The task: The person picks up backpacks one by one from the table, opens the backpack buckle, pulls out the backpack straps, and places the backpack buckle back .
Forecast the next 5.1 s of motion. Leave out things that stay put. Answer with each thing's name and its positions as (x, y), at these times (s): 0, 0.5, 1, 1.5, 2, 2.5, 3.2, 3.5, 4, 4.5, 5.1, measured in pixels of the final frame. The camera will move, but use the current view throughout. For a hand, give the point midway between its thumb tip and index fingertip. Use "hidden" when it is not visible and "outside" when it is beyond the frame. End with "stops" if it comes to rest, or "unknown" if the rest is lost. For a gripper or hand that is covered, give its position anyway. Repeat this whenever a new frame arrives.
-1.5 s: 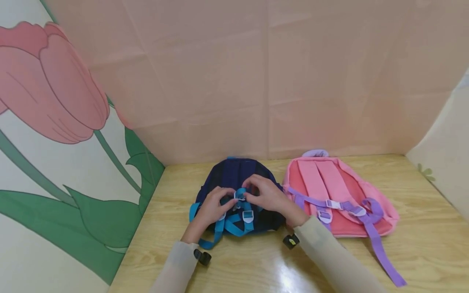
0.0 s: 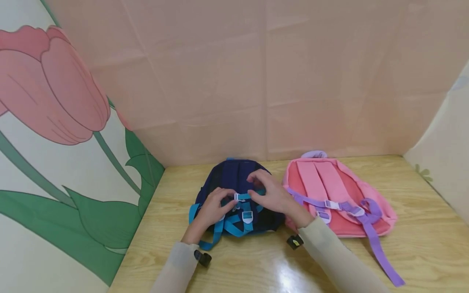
right hand: (256, 187) (248, 191) (250, 197) (250, 198) (251, 199) (252, 199) (255, 200) (256, 200) (260, 200) (264, 201) (269, 201)

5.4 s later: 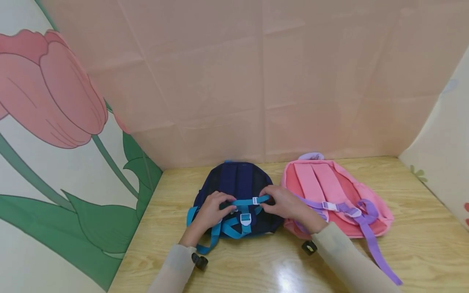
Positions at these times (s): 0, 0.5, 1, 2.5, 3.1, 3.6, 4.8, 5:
left hand: (245, 205) (245, 205) (245, 206) (247, 207) (247, 207) (247, 207) (271, 204) (277, 205)
right hand: (270, 203) (272, 204) (275, 205) (278, 208) (278, 209) (278, 209) (312, 200) (319, 202)

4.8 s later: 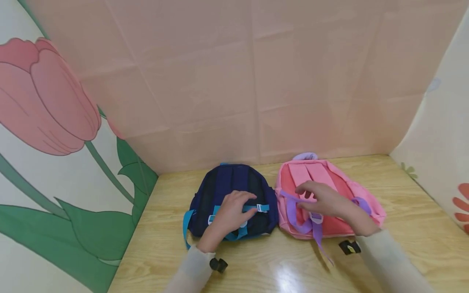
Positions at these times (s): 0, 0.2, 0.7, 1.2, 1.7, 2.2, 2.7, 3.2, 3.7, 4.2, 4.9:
left hand: (266, 204) (272, 205) (286, 206) (306, 209) (318, 207) (324, 205) (325, 208) (326, 208) (328, 206) (332, 202) (332, 203)
right hand: (307, 200) (313, 201) (324, 203) (336, 205) (337, 205) (336, 206) (335, 207) (336, 206) stops

